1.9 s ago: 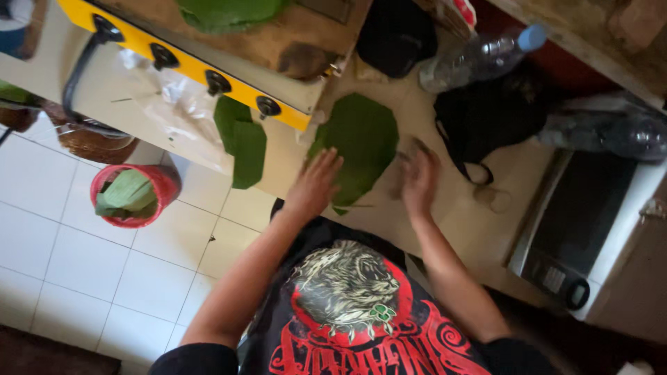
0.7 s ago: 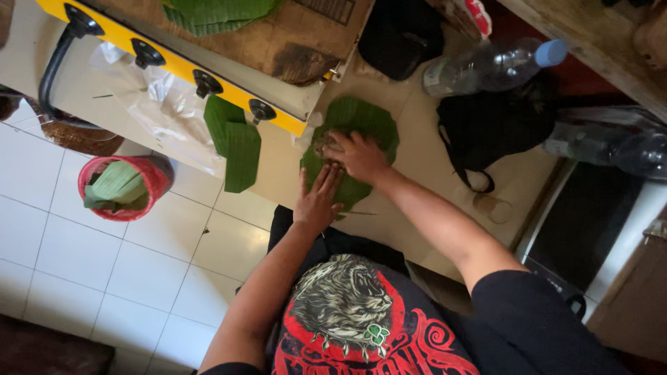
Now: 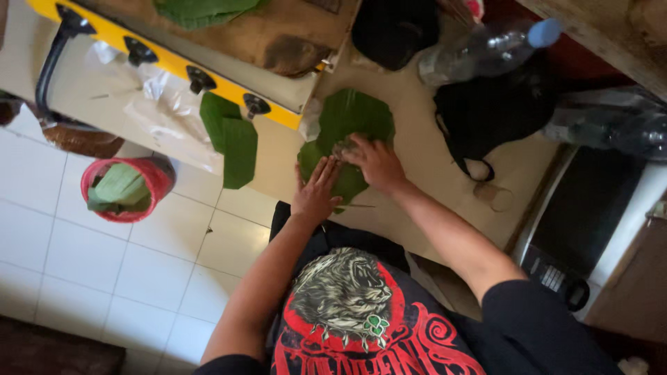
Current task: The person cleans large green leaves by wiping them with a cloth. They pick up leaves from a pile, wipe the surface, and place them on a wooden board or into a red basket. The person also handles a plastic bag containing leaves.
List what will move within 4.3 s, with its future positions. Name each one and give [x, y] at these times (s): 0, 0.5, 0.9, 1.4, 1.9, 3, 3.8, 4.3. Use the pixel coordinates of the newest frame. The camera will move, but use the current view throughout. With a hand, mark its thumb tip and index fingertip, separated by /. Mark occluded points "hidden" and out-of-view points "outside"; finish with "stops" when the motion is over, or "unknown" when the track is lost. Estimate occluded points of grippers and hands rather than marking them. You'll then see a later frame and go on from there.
crumpled brown cloth: [347, 150] [415, 124] [409, 175] [407, 174] [405, 176] [324, 169] [333, 152] [338, 221]
trimmed green banana leaf: [344, 144] [344, 144] [346, 153] [347, 164] [118, 26] hidden hidden hidden
left hand: [339, 200]/[337, 163] [338, 195]/[340, 165] [334, 186]/[339, 176] [328, 186]/[324, 182] [99, 18]/[94, 16] [330, 219]/[330, 184] [335, 145]/[337, 128] [330, 161]/[334, 140]
right hand: [361, 160]/[342, 153] [416, 126]/[417, 112] [410, 184]/[410, 168] [411, 183]/[411, 164] [405, 178]/[409, 167] [339, 176]/[321, 172] [328, 169]/[327, 162] [350, 233]/[333, 223]

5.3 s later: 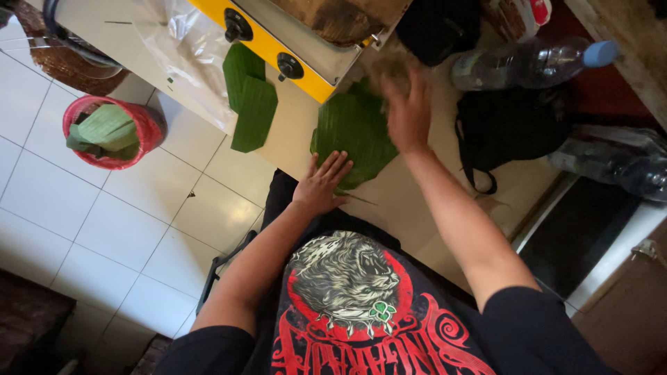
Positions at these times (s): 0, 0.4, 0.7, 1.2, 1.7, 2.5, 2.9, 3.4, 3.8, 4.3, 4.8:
crumpled brown cloth: [388, 75] [364, 102] [412, 83] [421, 182] [417, 181] [341, 128] [375, 79] [340, 119] [396, 71] [403, 82] [415, 174]
trimmed green banana leaf: [352, 135] [352, 135] [352, 135] [353, 134] [331, 87] outside stops
left hand: [347, 203]/[350, 162] [349, 205]/[353, 162] [346, 194]/[352, 163] [319, 151]/[321, 146] outside [355, 191]/[353, 156] [356, 199]/[355, 155] [354, 200]/[354, 155] [355, 199]/[357, 153] [354, 200]/[356, 155] [336, 165]/[353, 144]
right hand: [392, 96]/[393, 76] [375, 123]/[359, 108] [420, 106]/[408, 79] [421, 185]/[421, 173] [417, 185]/[418, 174] [351, 143]/[342, 130] [382, 103]/[365, 84] [349, 134]/[335, 122] [393, 97]/[394, 73] [404, 109]/[392, 83] [414, 174]/[419, 163]

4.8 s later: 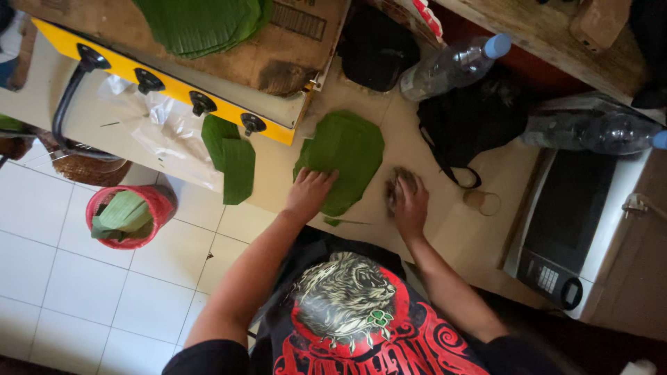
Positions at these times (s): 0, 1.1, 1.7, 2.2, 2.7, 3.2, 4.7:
crumpled brown cloth: [398, 187] [396, 185] [382, 149] [335, 112] [316, 157] [393, 126] [328, 156]
trimmed green banana leaf: [342, 156] [152, 6] [186, 30] [186, 30] [186, 30] [186, 30] hidden
trimmed green banana leaf: hidden [332, 150] [332, 150] [332, 150] [332, 150] [335, 153] [187, 15]
left hand: [323, 193]/[334, 171] [140, 3]/outside [330, 198]/[328, 167] [336, 219]/[334, 179] [337, 218]/[332, 181] [319, 208]/[328, 191] [331, 209]/[328, 175]
right hand: [398, 188]/[400, 177] [396, 190]/[397, 178] [381, 161]/[381, 144] [343, 133]/[326, 118] [322, 171]/[311, 164] [395, 133]/[389, 120] [338, 162]/[323, 153]

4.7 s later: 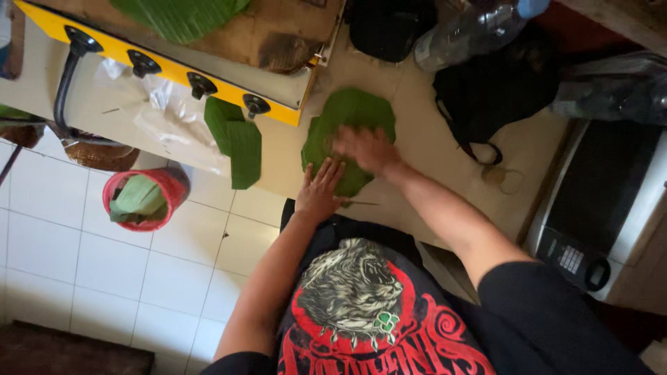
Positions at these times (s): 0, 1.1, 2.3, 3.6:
crumpled brown cloth: [340, 143] [349, 146] [409, 156] [336, 116]
trimmed green banana leaf: [350, 135] [350, 135] [274, 108] [196, 21]
left hand: [345, 198]/[341, 163] [351, 201]/[342, 165] [218, 132]/[222, 127] [347, 203]/[339, 161]
right hand: [350, 148]/[334, 140] [362, 156]/[345, 147] [411, 159]/[410, 144] [342, 127]/[328, 120]

